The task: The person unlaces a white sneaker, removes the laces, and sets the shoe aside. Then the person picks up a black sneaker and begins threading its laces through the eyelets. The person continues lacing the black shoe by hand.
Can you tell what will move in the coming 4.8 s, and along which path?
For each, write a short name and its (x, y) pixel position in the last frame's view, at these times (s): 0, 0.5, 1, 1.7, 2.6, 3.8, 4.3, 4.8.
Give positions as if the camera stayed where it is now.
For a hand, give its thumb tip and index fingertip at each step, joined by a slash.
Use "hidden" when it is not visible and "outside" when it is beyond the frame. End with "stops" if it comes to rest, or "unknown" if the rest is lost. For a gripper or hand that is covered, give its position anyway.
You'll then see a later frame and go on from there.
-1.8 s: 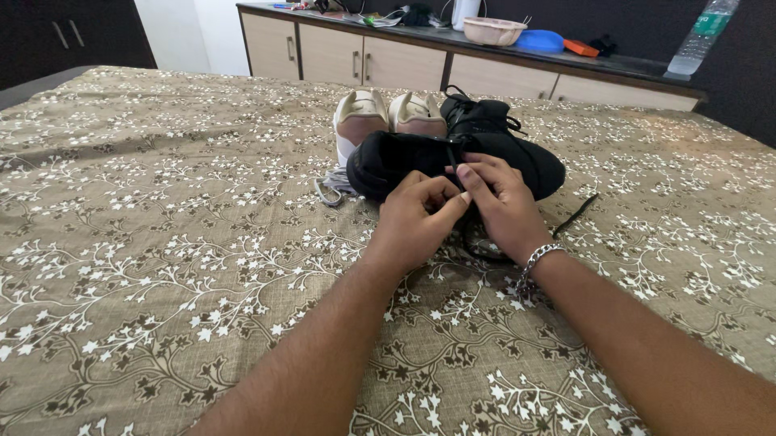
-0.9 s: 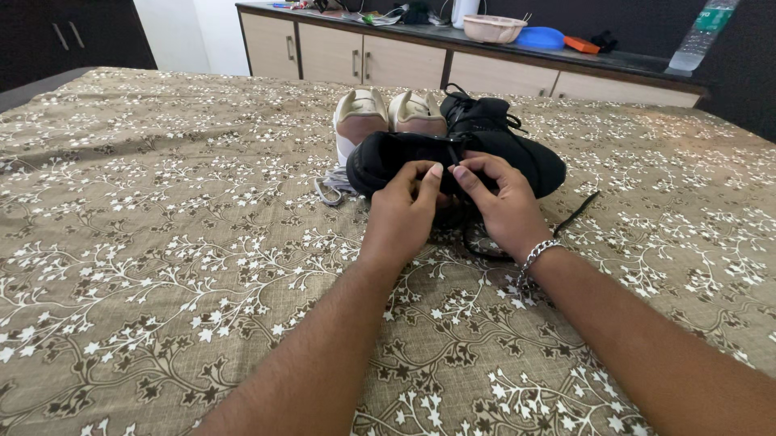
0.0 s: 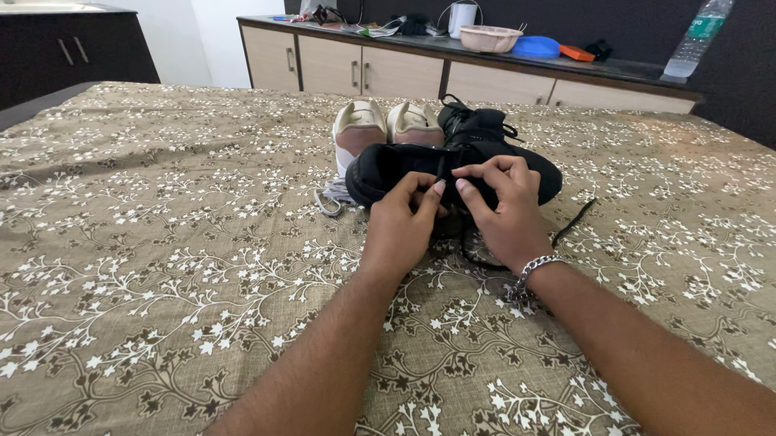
left hand: (439, 187)/(436, 186) (439, 189)/(436, 189) (440, 191)/(437, 191) (444, 189)/(439, 184) (440, 204)/(431, 189) (438, 202)/(431, 191) (439, 199)/(432, 189) (453, 163)/(442, 173)

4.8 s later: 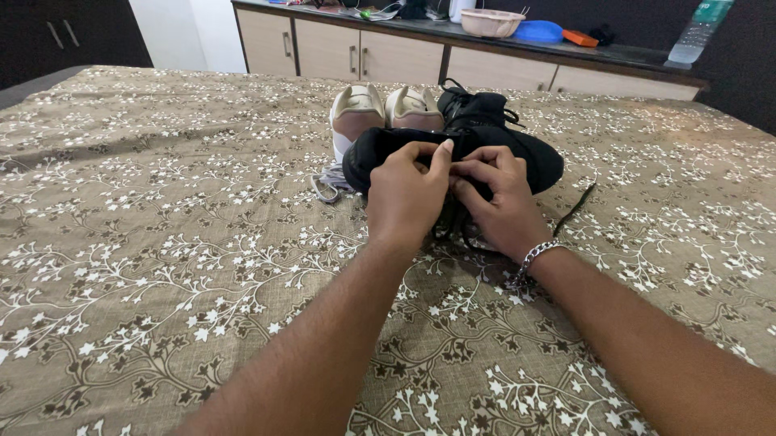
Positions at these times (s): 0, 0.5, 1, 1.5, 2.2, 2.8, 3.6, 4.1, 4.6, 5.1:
left hand: (449, 146)/(437, 157) (438, 145)/(433, 150) (466, 207)/(462, 198) (430, 186)/(423, 170) (426, 168)/(428, 154) (437, 168)/(427, 164) (409, 196)/(392, 119) (398, 190)/(378, 123) stops
right hand: (457, 184)/(455, 169) (467, 163)/(467, 149) (461, 160)/(464, 159) (448, 172)/(457, 169) (450, 183)/(457, 178) (468, 161)/(473, 161) (435, 178)/(446, 167) (442, 178)/(436, 172) (452, 175)/(438, 178) (447, 170)/(455, 179)

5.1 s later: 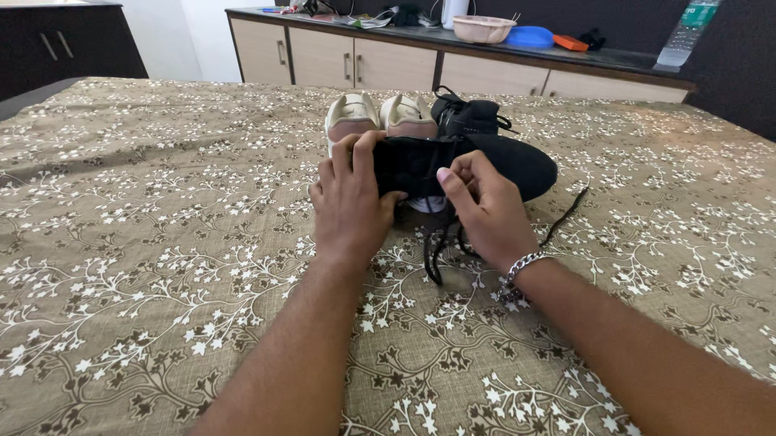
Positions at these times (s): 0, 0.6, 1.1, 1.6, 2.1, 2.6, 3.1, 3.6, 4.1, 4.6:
black shoelace: (451, 231) (456, 240) (453, 240) (457, 241) (459, 237) (462, 244) (457, 239) stops
left hand: (399, 199)/(374, 133) (397, 198)/(386, 133) (398, 198)/(388, 137) (400, 199)/(380, 134) (410, 198)/(417, 132) (441, 219)/(453, 214) (438, 202)/(415, 176) (409, 167)/(399, 162) (430, 198)/(426, 177) (435, 204)/(426, 181)
right hand: (443, 177)/(451, 186) (433, 180)/(436, 159) (428, 183)/(433, 157) (441, 179)/(459, 202) (481, 149)/(475, 157) (458, 188)/(467, 177) (462, 176)/(470, 176) (457, 173)/(459, 171) (455, 175)/(451, 178) (460, 173)/(452, 169)

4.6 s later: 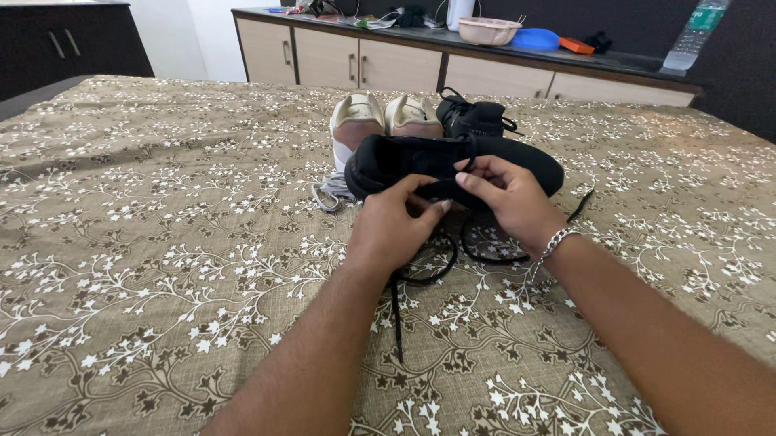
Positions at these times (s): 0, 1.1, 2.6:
right hand: (466, 175)/(458, 171) (482, 160)/(477, 156) (470, 178)/(471, 167)

